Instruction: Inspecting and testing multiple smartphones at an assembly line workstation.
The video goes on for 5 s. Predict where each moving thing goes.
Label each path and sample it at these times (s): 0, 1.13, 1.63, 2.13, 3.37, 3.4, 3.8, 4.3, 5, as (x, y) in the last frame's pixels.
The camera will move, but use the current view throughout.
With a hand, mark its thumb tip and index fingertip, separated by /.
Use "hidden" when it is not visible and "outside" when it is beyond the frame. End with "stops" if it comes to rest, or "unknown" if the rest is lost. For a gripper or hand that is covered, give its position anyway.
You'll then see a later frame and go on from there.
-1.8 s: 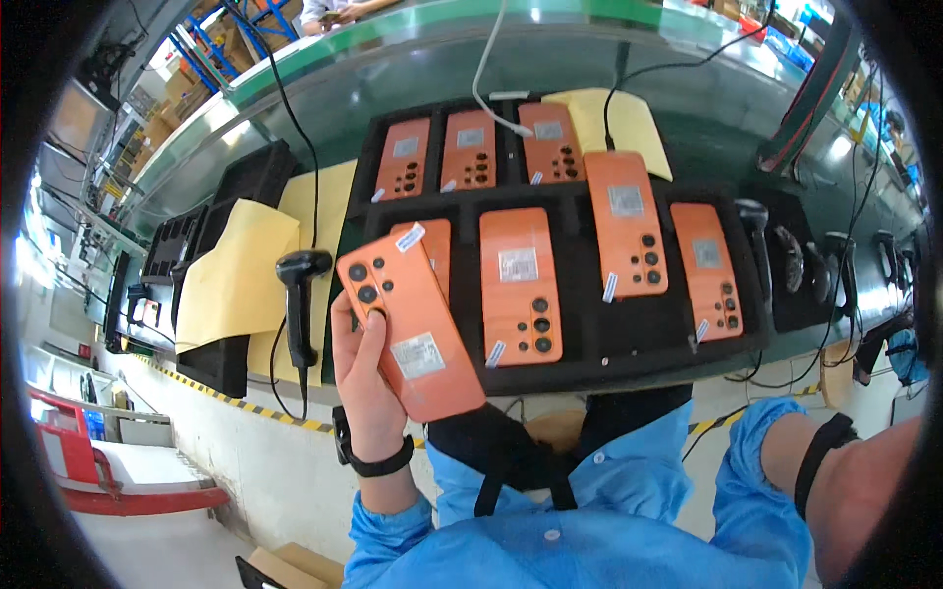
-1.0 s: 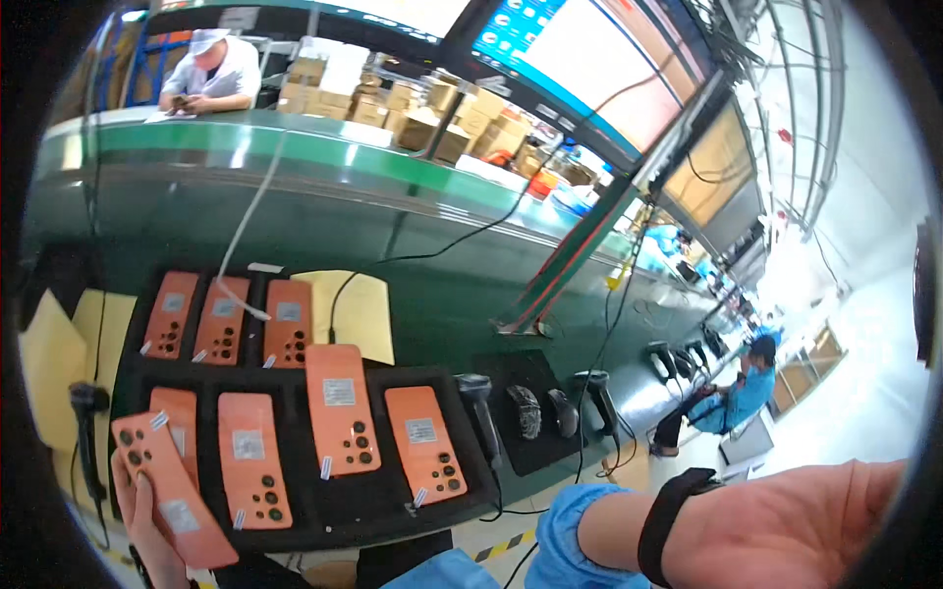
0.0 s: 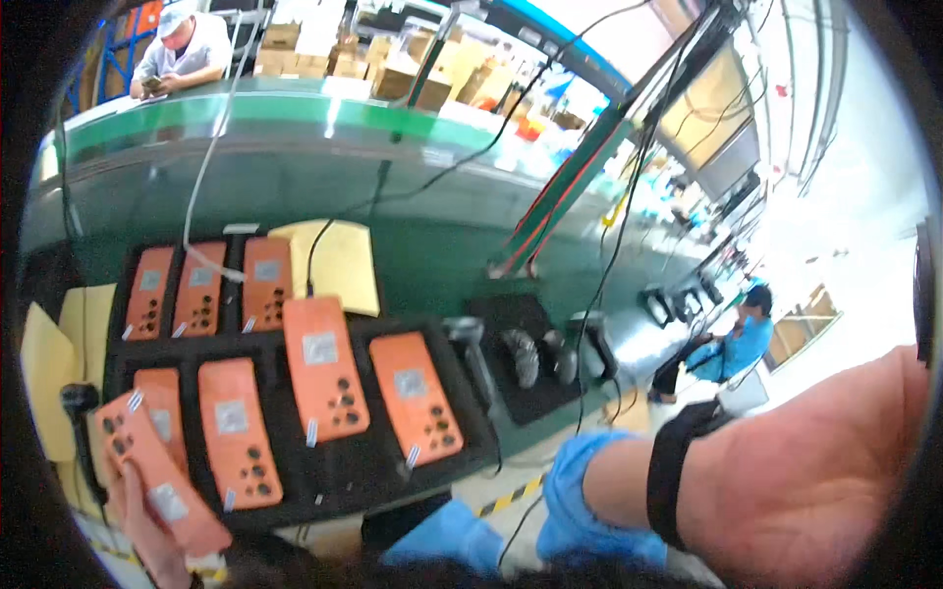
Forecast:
orange phone with vertical camera lenses: (159, 477) (150, 493) (164, 472) (157, 486) (166, 472) (167, 473) (174, 467) (165, 469) (113, 448)
left hand: (129, 469)/(120, 441) (112, 470)/(104, 438) (122, 463)/(112, 429) (121, 470)/(115, 432) (139, 461)/(128, 430) (138, 460)/(127, 430) (162, 466)/(133, 414) (150, 471)/(121, 415) (105, 433)/(80, 385)

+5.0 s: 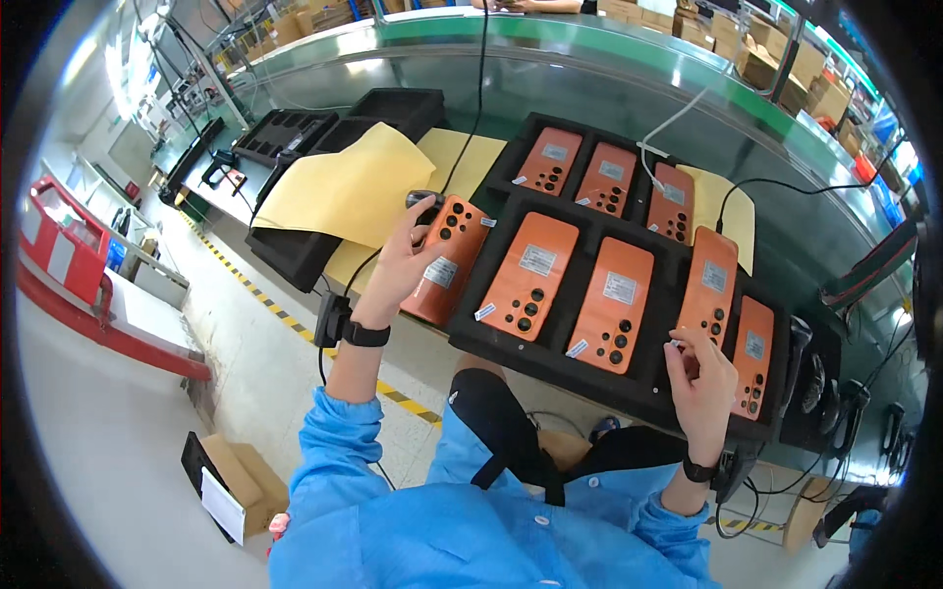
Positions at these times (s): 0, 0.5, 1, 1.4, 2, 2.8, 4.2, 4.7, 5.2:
orange phone with vertical camera lenses: (443, 262) (380, 262) (370, 523) (394, 580) (387, 527) (399, 548) stops
left hand: (444, 247)/(433, 201) (362, 261)/(327, 214) (354, 526)/(349, 504) (421, 580)/(406, 566) outside outside (420, 455)/(403, 447) (449, 441)/(444, 434) (423, 535)/(413, 531)
right hand: (672, 350)/(680, 335) (571, 404)/(580, 376) (393, 436)/(392, 441) (373, 533)/(364, 531) (391, 516)/(388, 510) (422, 539)/(409, 536) (430, 449)/(430, 447) (428, 409)/(432, 406) (373, 491)/(373, 486)

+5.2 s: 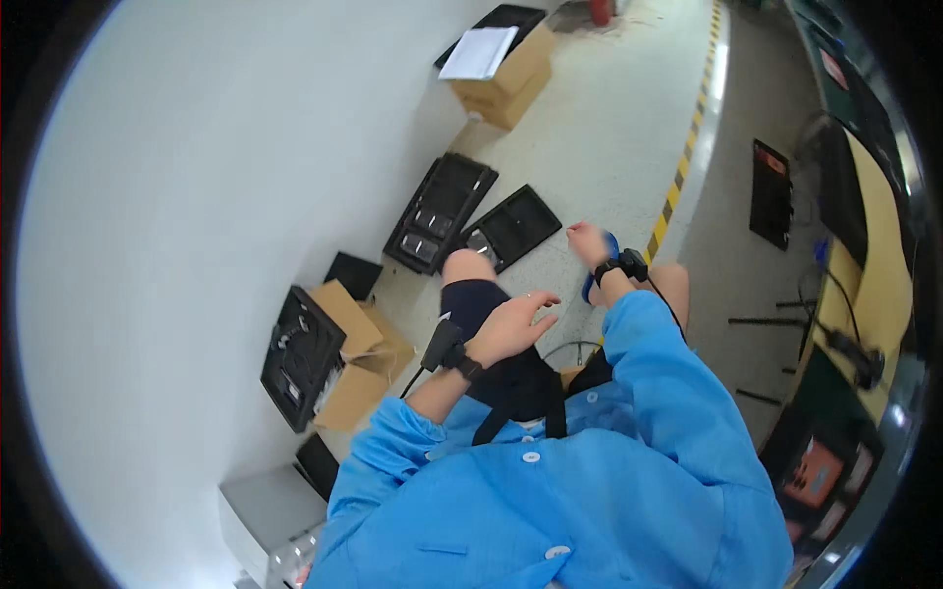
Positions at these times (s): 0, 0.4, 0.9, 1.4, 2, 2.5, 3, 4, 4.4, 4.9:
black foam tray holding two phones: (445, 214) (445, 214) (416, 202) (451, 222) (426, 254) stops
orange phone with wide camera block: (410, 214) (410, 214) (410, 214) (410, 214) (415, 226) (353, 205) (333, 249) (340, 309) (357, 296) (373, 289)
left hand: (555, 319)/(555, 302) (487, 274)/(495, 277) (419, 263)/(437, 271) (452, 289)/(460, 305) (454, 293)/(469, 305) (376, 241)/(389, 232) (365, 271)/(390, 237) (358, 302)/(392, 254) (431, 280)/(399, 248) (416, 277)/(395, 252)
right hand: (567, 232)/(571, 230) (533, 247)/(536, 250) (486, 162)/(505, 164) (547, 196)/(561, 200) (429, 235)/(440, 217) (397, 206)/(399, 207) (420, 222)/(413, 231) (422, 267)/(414, 270) (444, 271)/(423, 271) (476, 241)/(436, 256)

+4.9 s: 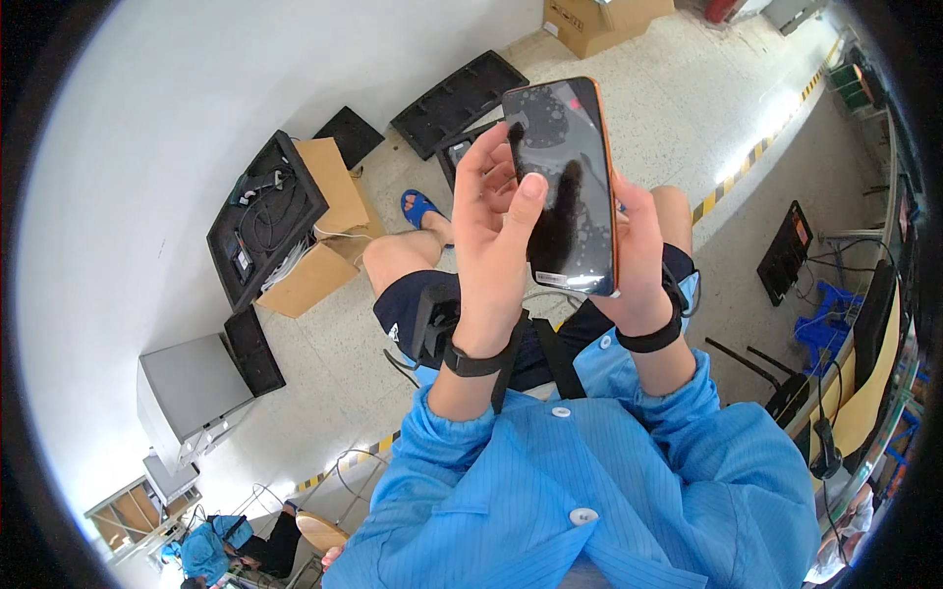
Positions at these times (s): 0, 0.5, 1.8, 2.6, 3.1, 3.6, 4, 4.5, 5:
orange phone with wide camera block: (563, 187) (598, 181) (675, 144) (641, 155) stops
left hand: (538, 178)/(499, 126) (597, 243)/(536, 134) (399, 192)/(376, 181) (420, 232)/(413, 228) stops
right hand: (623, 170)/(551, 158) (665, 168)/(563, 154) (715, 143)/(658, 104) (685, 146)/(622, 121) (681, 148)/(621, 123) (680, 146)/(616, 122) stops

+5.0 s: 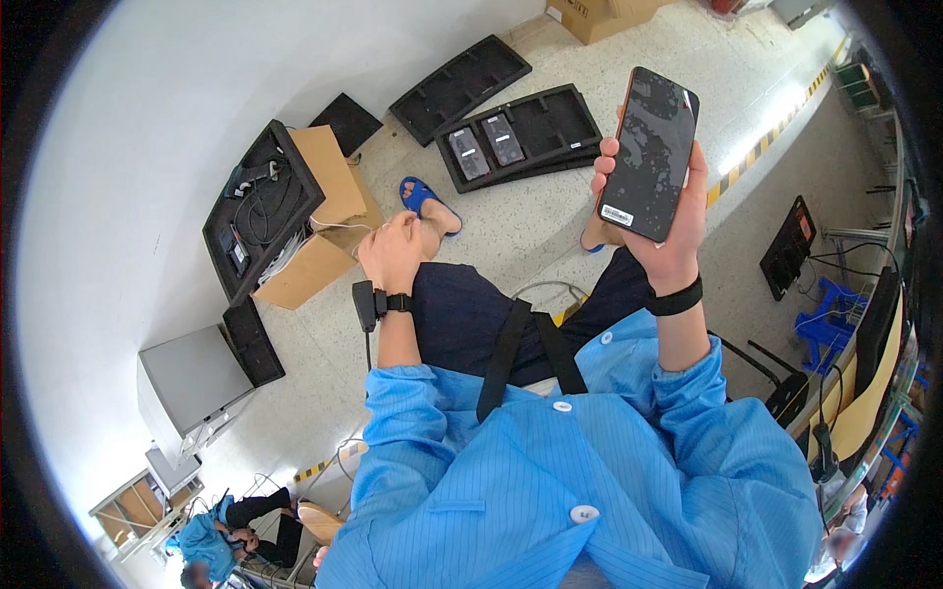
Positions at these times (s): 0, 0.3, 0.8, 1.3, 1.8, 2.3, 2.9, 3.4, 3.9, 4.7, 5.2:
orange phone with wide camera block: (648, 155) (647, 153) (648, 156) (552, 147) (459, 97) (451, 87) hidden hidden hidden hidden hidden
left hand: (414, 223)/(410, 219) (412, 222)/(408, 218) (415, 221)/(410, 217) (422, 230)/(406, 214) (412, 204)/(407, 198) (400, 187)/(401, 184) (577, 93)/(565, 90) (844, 120)/(838, 121) (878, 111)/(875, 113) unknown
right hand: (692, 144)/(624, 114) (690, 143)/(623, 114) (691, 145)/(623, 117) (548, 153)/(540, 153) (464, 104)/(470, 102) (478, 124)/(480, 129) (849, 179)/(839, 177) (885, 209)/(881, 217) (892, 232)/(902, 247) unknown

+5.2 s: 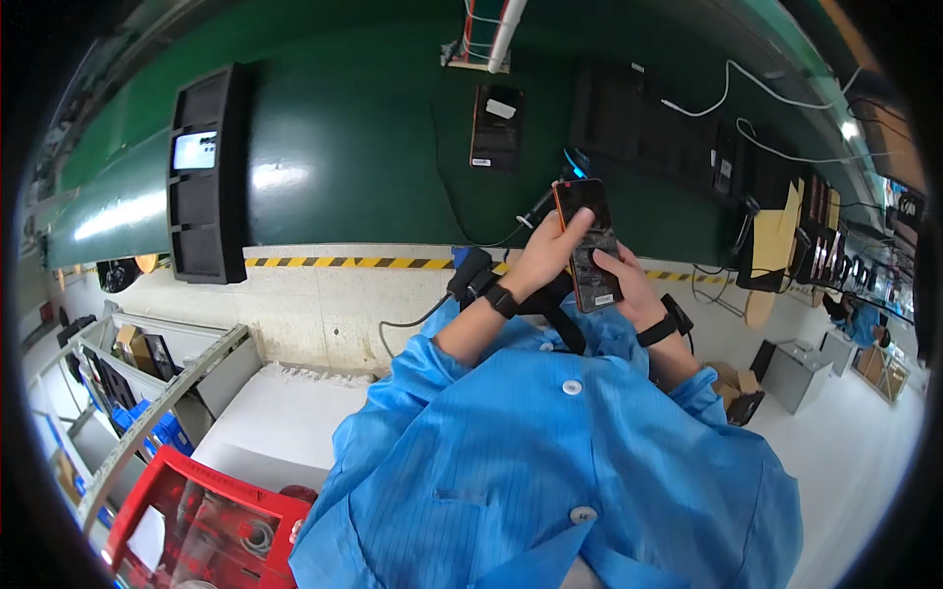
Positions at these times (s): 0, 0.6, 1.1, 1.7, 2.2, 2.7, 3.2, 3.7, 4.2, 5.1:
orange phone with vertical camera lenses: (589, 244) (641, 210) (615, 196) (537, 181) (534, 192) (485, 215) (499, 219) (502, 177) (492, 133) (501, 144)
orange phone with wide camera block: (497, 127) (501, 116) (505, 170) (406, 212) (420, 200) (420, 209) (450, 245) (441, 240) (405, 269) (446, 257)
left hand: (583, 216)/(590, 212) (513, 142)/(481, 106) (463, 168)/(519, 153) (354, 219)/(414, 178) (357, 198)/(443, 167) (378, 203)/(438, 182) (404, 219)/(451, 205) (395, 223)/(471, 218) (362, 258)/(432, 233) (412, 231)/(472, 222)
right hand: (596, 254)/(585, 238) (670, 228)/(614, 216) (644, 196)/(588, 191) (586, 165)/(510, 168) (600, 168)/(508, 171) (494, 272)/(527, 189) (496, 266)/(556, 198) (518, 213)/(543, 166) (517, 125)/(498, 122) (499, 148)/(497, 144)

